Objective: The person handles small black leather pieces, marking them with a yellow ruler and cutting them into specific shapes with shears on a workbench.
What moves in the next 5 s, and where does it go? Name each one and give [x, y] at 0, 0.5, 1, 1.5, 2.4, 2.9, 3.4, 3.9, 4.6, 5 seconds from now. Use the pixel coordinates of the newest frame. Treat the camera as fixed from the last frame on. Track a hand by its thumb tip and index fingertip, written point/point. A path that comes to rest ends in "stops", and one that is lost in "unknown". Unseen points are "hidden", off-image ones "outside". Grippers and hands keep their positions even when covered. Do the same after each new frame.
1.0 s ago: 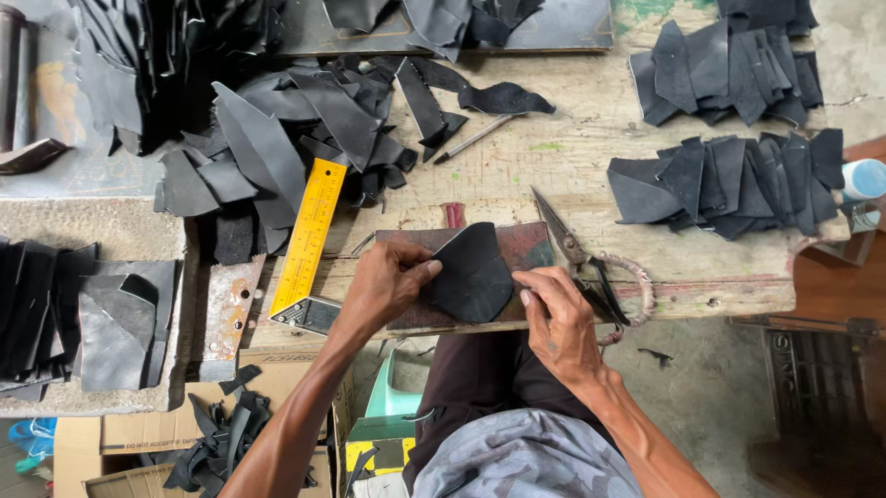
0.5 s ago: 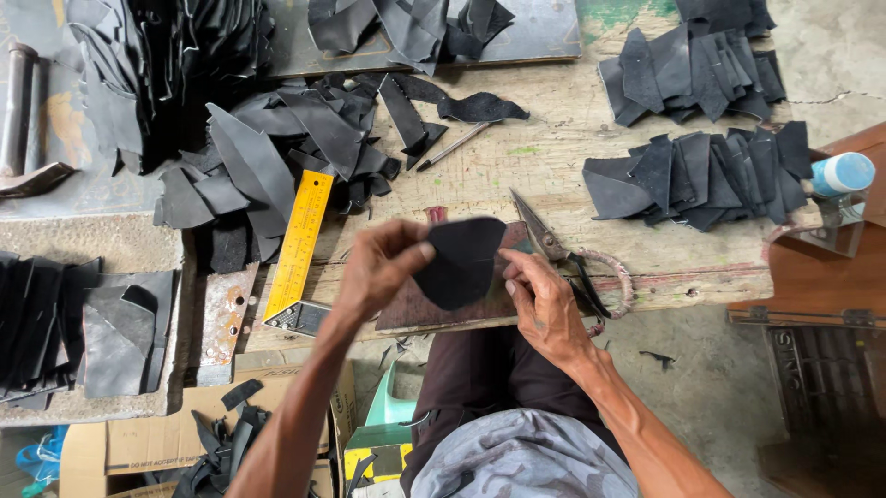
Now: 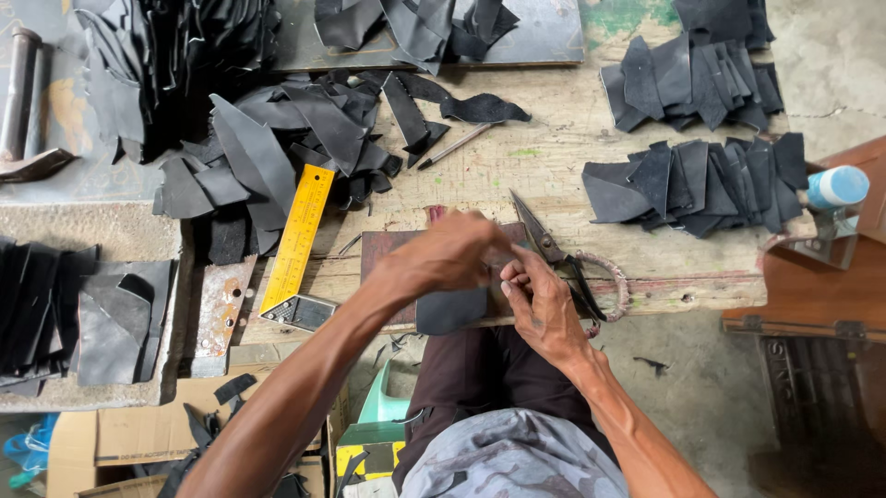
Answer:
rounded black leather piece: [451, 299] [454, 285] [453, 284] [454, 281] stops
left hand: [486, 264]/[509, 247] [413, 280]/[411, 251] [427, 286]/[416, 249] [427, 283]/[416, 262] [430, 281]/[416, 265] [432, 284]/[417, 265] [439, 309]/[438, 280] [430, 291]/[419, 272] [437, 259]/[447, 242] [439, 251]/[439, 233]
right hand: [505, 283]/[506, 243] [495, 299]/[492, 268] [491, 294]/[492, 265] [488, 301]/[490, 264] [490, 298]/[492, 264] [492, 301]/[482, 262] [495, 302]/[484, 263] [497, 298]/[487, 260] [501, 283]/[495, 256] [488, 297]/[489, 256]

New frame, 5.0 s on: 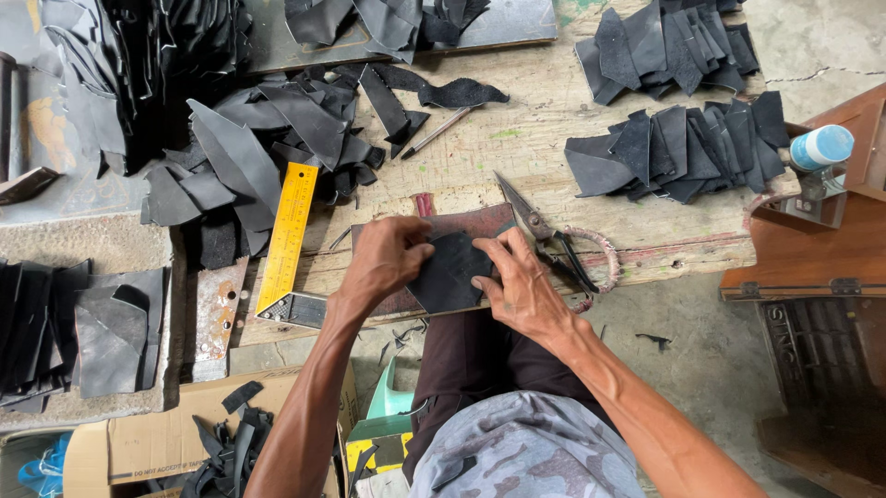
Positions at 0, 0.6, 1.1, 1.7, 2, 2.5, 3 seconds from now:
rounded black leather piece: [448, 273] [441, 273] [431, 252] [433, 267] [440, 275] stops
left hand: [425, 242]/[424, 225] [373, 236]/[376, 221] [418, 242]/[406, 229] [389, 276]/[384, 259] [399, 282]/[392, 260] [395, 291]/[393, 264] [396, 289]/[396, 263]
right hand: [476, 284]/[474, 244] [477, 285]/[475, 245] [496, 265]/[490, 230] [487, 268]/[477, 251] [476, 269]/[484, 265] [478, 271]/[488, 265] [476, 275]/[480, 260]

